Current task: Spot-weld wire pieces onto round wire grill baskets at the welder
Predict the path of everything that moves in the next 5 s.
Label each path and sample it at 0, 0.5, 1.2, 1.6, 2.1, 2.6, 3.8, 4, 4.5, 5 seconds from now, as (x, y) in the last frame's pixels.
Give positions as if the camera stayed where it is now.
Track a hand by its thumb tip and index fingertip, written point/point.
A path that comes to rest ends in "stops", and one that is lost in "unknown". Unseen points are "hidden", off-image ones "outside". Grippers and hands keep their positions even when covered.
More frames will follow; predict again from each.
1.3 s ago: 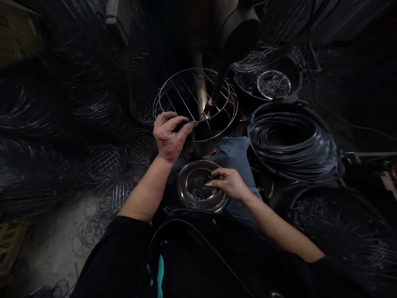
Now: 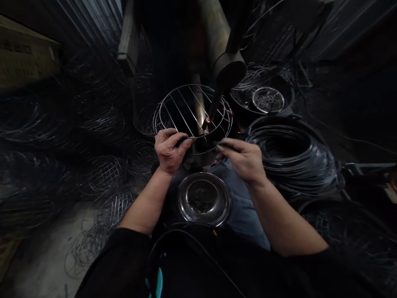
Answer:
round wire grill basket: (193, 117) (190, 113) (191, 106) (193, 106) (194, 109) (193, 111) (188, 119) (188, 115) (190, 110) (192, 105)
short wire piece: (216, 147) (206, 136) (207, 130) (208, 128) (208, 131) (206, 135) hidden hidden hidden hidden
left hand: (192, 139)/(187, 136) (190, 136)/(185, 133) (191, 131)/(185, 129) (191, 127)/(185, 125) (191, 126)/(185, 124) (189, 127)/(182, 120) (189, 138)/(185, 136) (193, 141)/(188, 139) (197, 136)/(191, 135) (198, 128)/(193, 127)
right hand: (215, 151)/(214, 147) (207, 132)/(206, 133) (210, 130)/(210, 131) (210, 126)/(209, 127) (209, 130)/(209, 130) (212, 137)/(211, 133) (201, 141)/(199, 139) (200, 144)/(199, 143) (207, 137)/(206, 134) (210, 128)/(207, 125)

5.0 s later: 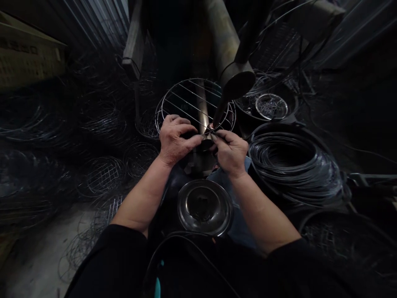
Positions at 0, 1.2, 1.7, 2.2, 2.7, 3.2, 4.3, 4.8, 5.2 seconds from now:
round wire grill basket: (195, 112) (196, 120) (193, 127) (193, 123) (193, 121) (193, 118) (195, 118) (196, 119) (196, 121)
short wire piece: hidden hidden hidden (218, 155) (210, 141) (212, 141) (210, 140) (210, 140) hidden
left hand: (201, 135)/(196, 134) (202, 132)/(196, 130) (184, 142)/(183, 132) (187, 143)/(188, 137) (188, 141)/(189, 137) (188, 140)/(189, 136) (187, 132)/(190, 127) (190, 133)/(189, 128) (183, 139)/(181, 125)
right hand: (213, 135)/(210, 133) (212, 139)/(209, 137) (198, 219)/(196, 220) (219, 158)/(215, 154) (213, 141)/(211, 138) (213, 140)/(211, 138) (214, 140)/(210, 138) (215, 139)/(214, 138) (198, 216)/(196, 218)

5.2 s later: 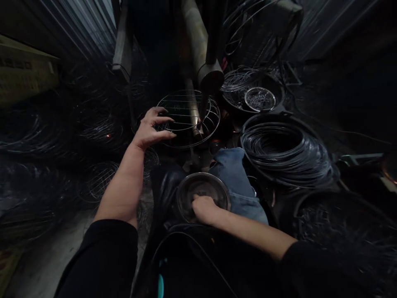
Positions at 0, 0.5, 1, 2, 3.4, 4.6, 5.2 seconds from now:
short wire piece: hidden hidden (197, 140) (201, 129) hidden hidden hidden
left hand: (175, 134)/(173, 122) (175, 135)/(173, 127) (180, 134)/(180, 130) (182, 126)/(182, 122) (177, 129)/(172, 128) (179, 136)/(180, 132) (178, 132)/(179, 129)
right hand: (197, 207)/(196, 210) (199, 167)/(196, 165) (198, 140)/(197, 140) (202, 127)/(202, 127) (205, 171)/(201, 170) (203, 134)/(200, 134) (202, 128)/(200, 127)

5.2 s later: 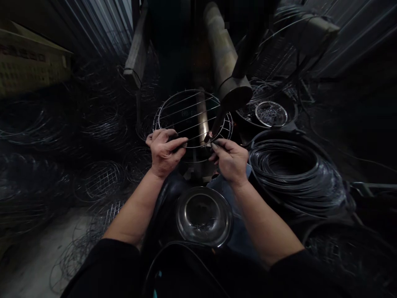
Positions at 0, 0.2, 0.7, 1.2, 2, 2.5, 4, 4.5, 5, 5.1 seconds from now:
round wire grill basket: (193, 124) (193, 123) (193, 124) (195, 126) (196, 129) (188, 135) (186, 142) (195, 135) (199, 138) (197, 139)
short wire piece: hidden hidden hidden hidden hidden hidden (207, 219) (219, 206) (217, 214) (230, 207)
left hand: (185, 144)/(187, 141) (185, 142)/(187, 139) (185, 140)/(187, 137) (184, 139)/(185, 135) (177, 143)/(176, 132) (179, 154)/(172, 147) (184, 162)/(174, 158) (190, 156)/(177, 153) (193, 158)/(182, 155) (192, 159)/(181, 155)
right hand: (212, 144)/(209, 142) (212, 142)/(210, 141) (213, 140)/(209, 138) (212, 148)/(209, 143) (201, 215)/(197, 216) (203, 233)/(199, 233) (208, 218)/(204, 215) (223, 209)/(223, 208) (221, 220)/(220, 217) (230, 208)/(228, 205)

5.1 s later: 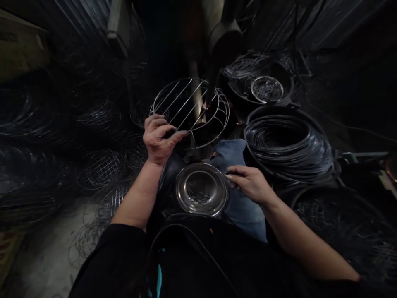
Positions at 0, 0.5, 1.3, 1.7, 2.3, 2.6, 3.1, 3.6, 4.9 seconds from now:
round wire grill basket: (190, 112) (186, 105) (186, 99) (184, 97) (188, 96) (187, 95) (188, 93) (189, 93) (186, 98)
short wire piece: (224, 175) (207, 128) (205, 122) (201, 122) (204, 122) (204, 122) (204, 118) (204, 117) (197, 120)
left hand: (186, 132)/(175, 130) (183, 129)/(172, 128) (182, 124)/(172, 119) (182, 124)/(172, 120) (184, 123)/(173, 118) (184, 121)/(173, 116) (184, 118)/(173, 114) (184, 116)/(173, 113) (180, 121)/(172, 118)
right hand: (224, 175)/(222, 173) (210, 127)/(204, 128) (206, 120)/(206, 120) (201, 120)/(201, 118) (207, 122)/(207, 122) (207, 120)/(208, 122) (207, 117)/(207, 119) (207, 116)/(206, 118) (199, 119)/(197, 119)

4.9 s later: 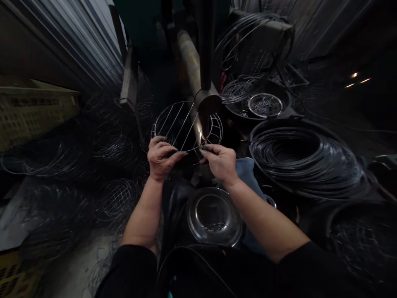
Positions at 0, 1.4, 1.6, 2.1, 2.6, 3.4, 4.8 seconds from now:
short wire piece: (200, 150) (206, 143) (205, 143) (205, 150) (206, 150) hidden hidden
left hand: (184, 152)/(177, 150) (189, 147)/(182, 146) (189, 146)/(182, 145) (190, 146)/(181, 146) (190, 146)/(182, 146) (186, 150)/(178, 150) (171, 148)/(169, 145)
right hand: (201, 149)/(199, 148) (208, 143)/(206, 143) (208, 142)/(206, 143) (208, 149)/(204, 148) (209, 149)/(206, 150) (215, 147)/(209, 146) (229, 192)/(227, 186)

